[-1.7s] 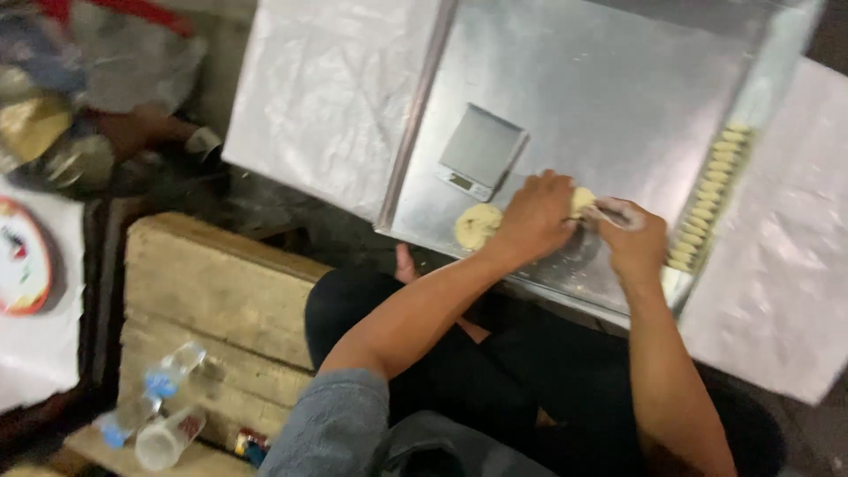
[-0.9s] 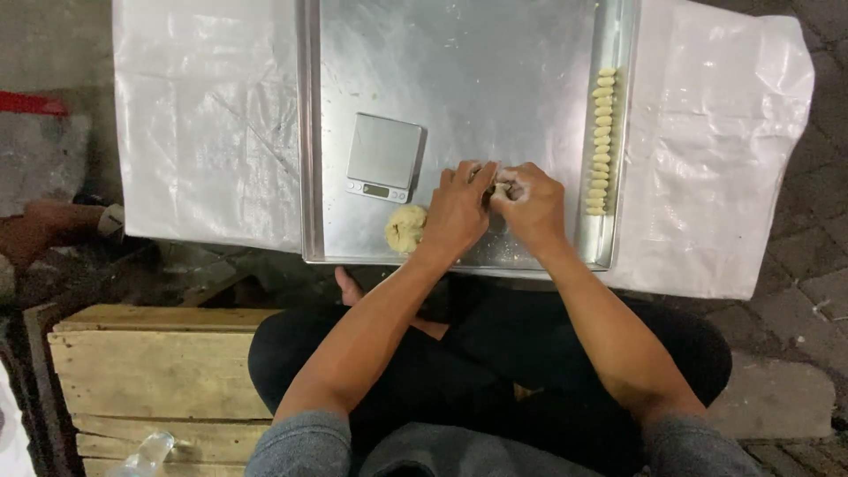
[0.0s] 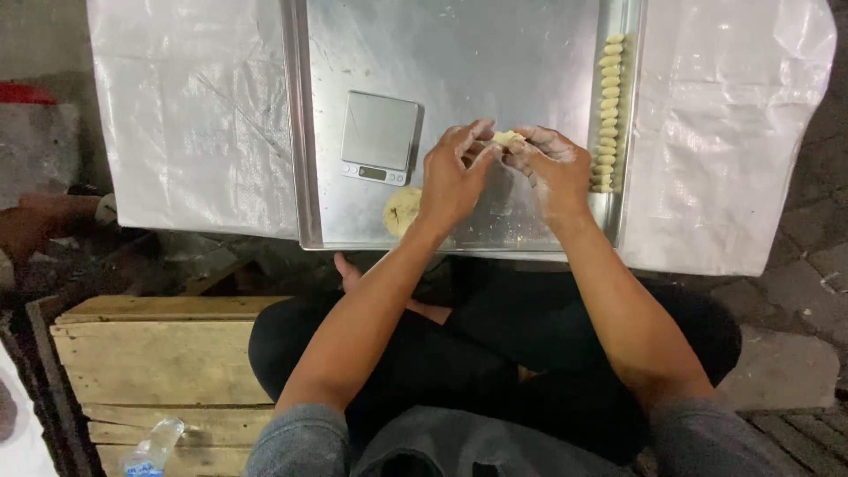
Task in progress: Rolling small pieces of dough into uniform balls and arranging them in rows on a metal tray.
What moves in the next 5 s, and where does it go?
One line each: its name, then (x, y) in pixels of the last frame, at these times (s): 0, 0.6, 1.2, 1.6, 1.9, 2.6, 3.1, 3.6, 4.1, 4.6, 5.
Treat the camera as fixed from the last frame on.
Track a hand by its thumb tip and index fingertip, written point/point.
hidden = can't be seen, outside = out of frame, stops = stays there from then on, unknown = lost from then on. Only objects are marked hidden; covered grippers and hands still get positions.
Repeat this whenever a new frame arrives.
small dough piece: (506, 138) (499, 153) (501, 145) (499, 141) (497, 142) (493, 146) (498, 144) (508, 161) (498, 148) (500, 147) (403, 127)
left hand: (499, 149)/(491, 121) (495, 165)/(491, 156) (475, 146)/(470, 144) (485, 150)/(475, 120) (439, 121)/(432, 112) (487, 150)/(489, 139) (491, 158)/(491, 139) (506, 174)/(510, 145) (494, 153)/(496, 148) (484, 141)/(489, 159) (488, 143)/(498, 124)
right hand: (517, 145)/(521, 132) (502, 155)/(507, 145) (504, 150)/(515, 135) (509, 145)/(515, 138) (512, 140)/(512, 132) (494, 156)/(501, 140) (499, 151)/(505, 135) (513, 158)/(514, 161) (505, 152)/(506, 142) (504, 151)/(506, 136) (488, 165)/(494, 132)

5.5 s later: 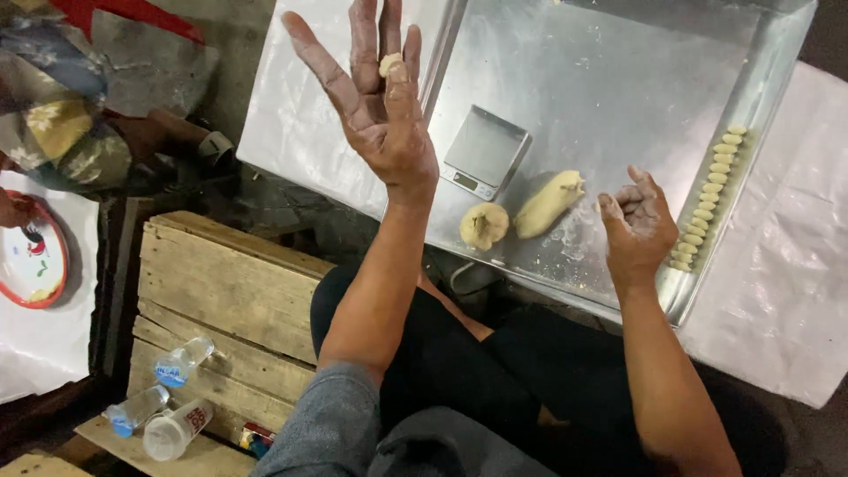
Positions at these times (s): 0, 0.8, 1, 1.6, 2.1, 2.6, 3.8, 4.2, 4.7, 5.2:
left hand: (400, 73)/(293, 33) (616, 229)/(627, 230) (626, 202)/(640, 211) (596, 215)/(611, 192) (512, 118)/(503, 64) (621, 204)/(617, 209) (598, 218)/(619, 209) (595, 223)/(614, 234) (593, 256)/(579, 198) (585, 265)/(582, 232)
right hand: (602, 199)/(632, 167) (616, 214)/(660, 170) (617, 204)/(668, 172) (609, 240)/(650, 165) (641, 227)/(671, 168) (601, 212)/(649, 179) (607, 284)/(652, 209) (607, 221)/(682, 189) (589, 270)/(639, 194) (600, 257)/(648, 193)

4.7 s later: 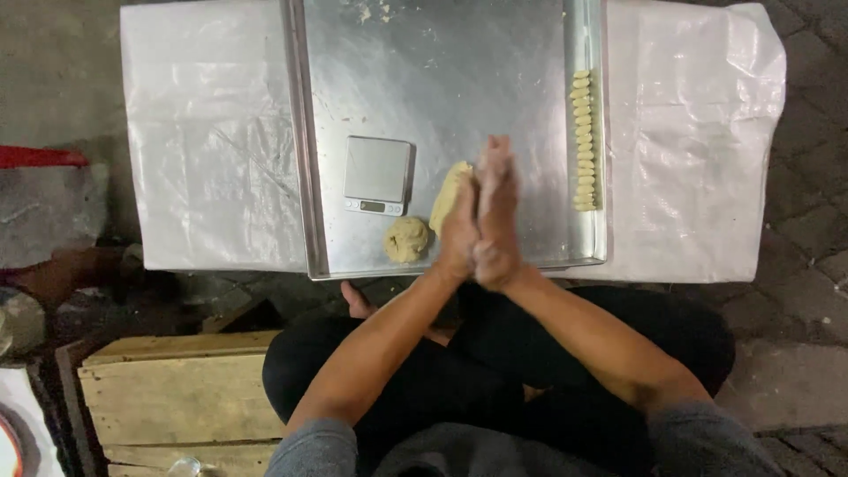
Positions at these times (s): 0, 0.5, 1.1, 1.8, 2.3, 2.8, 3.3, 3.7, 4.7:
left hand: (493, 222)/(467, 175) (506, 228)/(493, 199) (484, 201)/(511, 194) (537, 230)/(561, 219) (478, 210)/(480, 182) (488, 183)/(512, 172) (471, 190)/(499, 185) (483, 175)/(497, 164) (452, 149)/(473, 136)
right hand: (481, 240)/(493, 158) (492, 224)/(508, 152) (497, 252)/(528, 166) (504, 285)/(529, 181) (473, 236)/(494, 156) (503, 223)/(530, 154) (471, 210)/(491, 135) (469, 216)/(480, 140) (483, 174)/(489, 150)

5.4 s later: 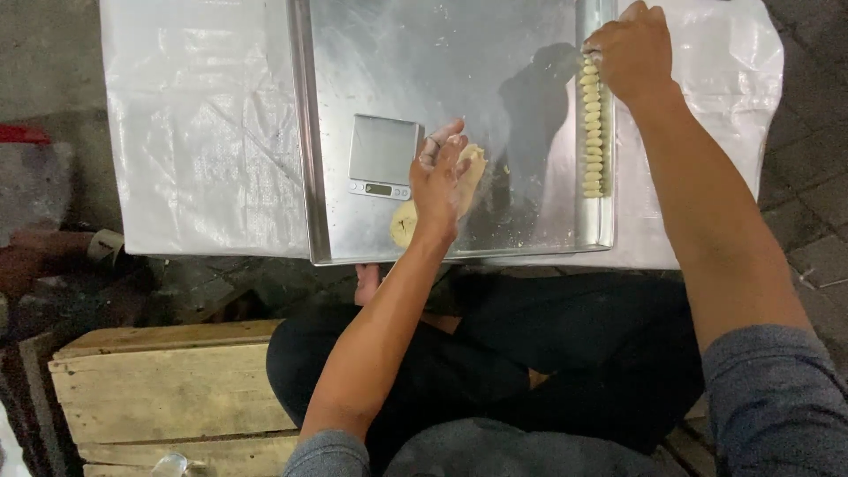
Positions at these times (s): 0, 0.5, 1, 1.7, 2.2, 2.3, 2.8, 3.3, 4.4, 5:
elongated dough log: (468, 179) (468, 179) (473, 170) (481, 180) (481, 182) (480, 182) (478, 184) (478, 184) (474, 187) (474, 198)
small dough piece: hidden hidden hidden (491, 165) (498, 165) (497, 163) (517, 150) (527, 192) (522, 163) (509, 153)
left hand: (455, 139)/(459, 125) (457, 143)/(456, 126) (476, 192)/(459, 153) (486, 193)/(476, 152) (481, 189)/(493, 151) (481, 183)/(485, 149) (482, 173)/(462, 149) (483, 166)/(468, 140) (472, 166)/(478, 158) (488, 165)/(483, 146)
right hand: (595, 51)/(589, 47) (598, 48)/(587, 47) (535, 159)/(532, 130) (492, 181)/(500, 162) (498, 171)/(500, 161) (508, 166)/(506, 156) (522, 155)/(524, 146) (533, 196)/(535, 192) (520, 159)/(523, 153) (513, 153)/(517, 149)

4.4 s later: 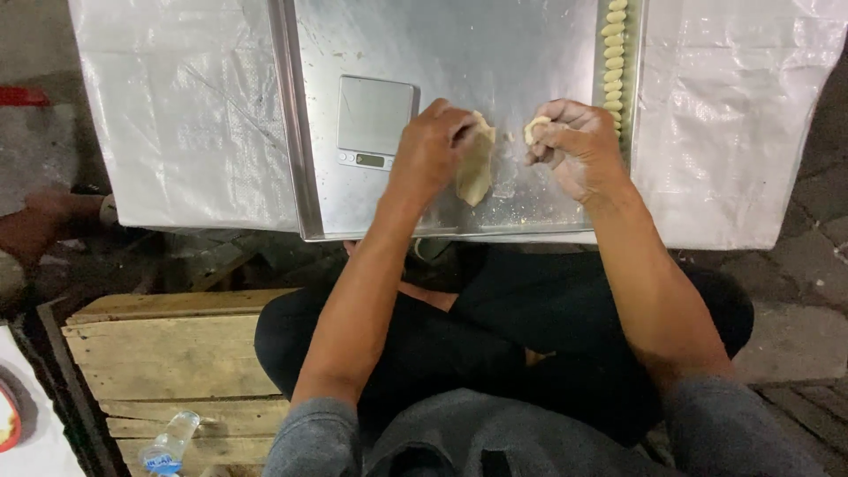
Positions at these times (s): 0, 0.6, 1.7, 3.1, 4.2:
elongated dough log: (474, 160) (474, 174) (474, 174) (476, 159) (483, 129)
small dough piece: (535, 130) (521, 118) (493, 127) (511, 116) hidden
left hand: (475, 134)/(483, 124) (495, 133)/(491, 109) (483, 130)/(481, 123) (462, 131)/(471, 123) (525, 196)/(562, 144)
right hand: (533, 126)/(538, 117) (526, 118)/(532, 112) (494, 137)/(499, 124) (521, 118)/(519, 116) (548, 183)/(608, 99)

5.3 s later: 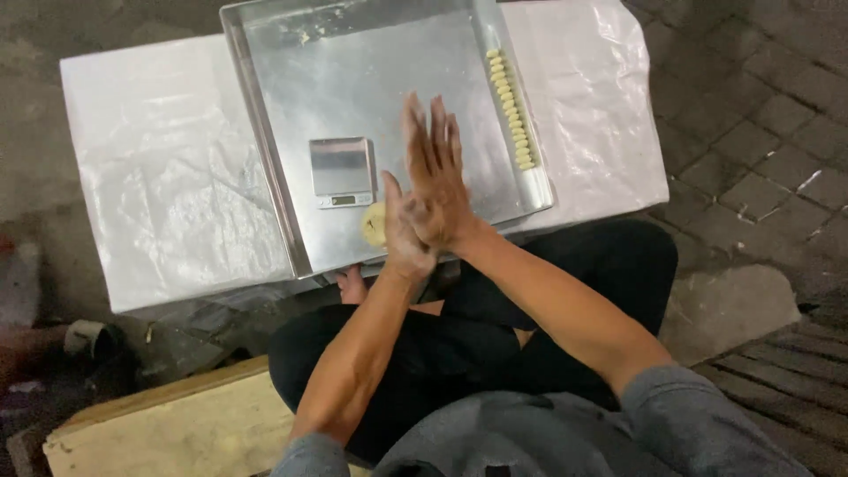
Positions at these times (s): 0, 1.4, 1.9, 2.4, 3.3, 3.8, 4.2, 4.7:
small dough piece: hidden hidden hidden hidden hidden hidden (427, 200) (465, 175)
left hand: (382, 186)/(423, 152) (420, 217)/(426, 155) (430, 200)/(441, 153) (415, 240)/(402, 154) (419, 186)/(448, 177) (415, 168)/(442, 177) (390, 162)/(432, 143) (385, 158)/(424, 142)
right hand: (390, 216)/(399, 119) (416, 243)/(415, 158) (419, 244)/(418, 159) (415, 218)/(410, 139) (428, 189)/(429, 123) (423, 181)/(433, 118) (444, 172)/(445, 145) (473, 186)/(468, 170)

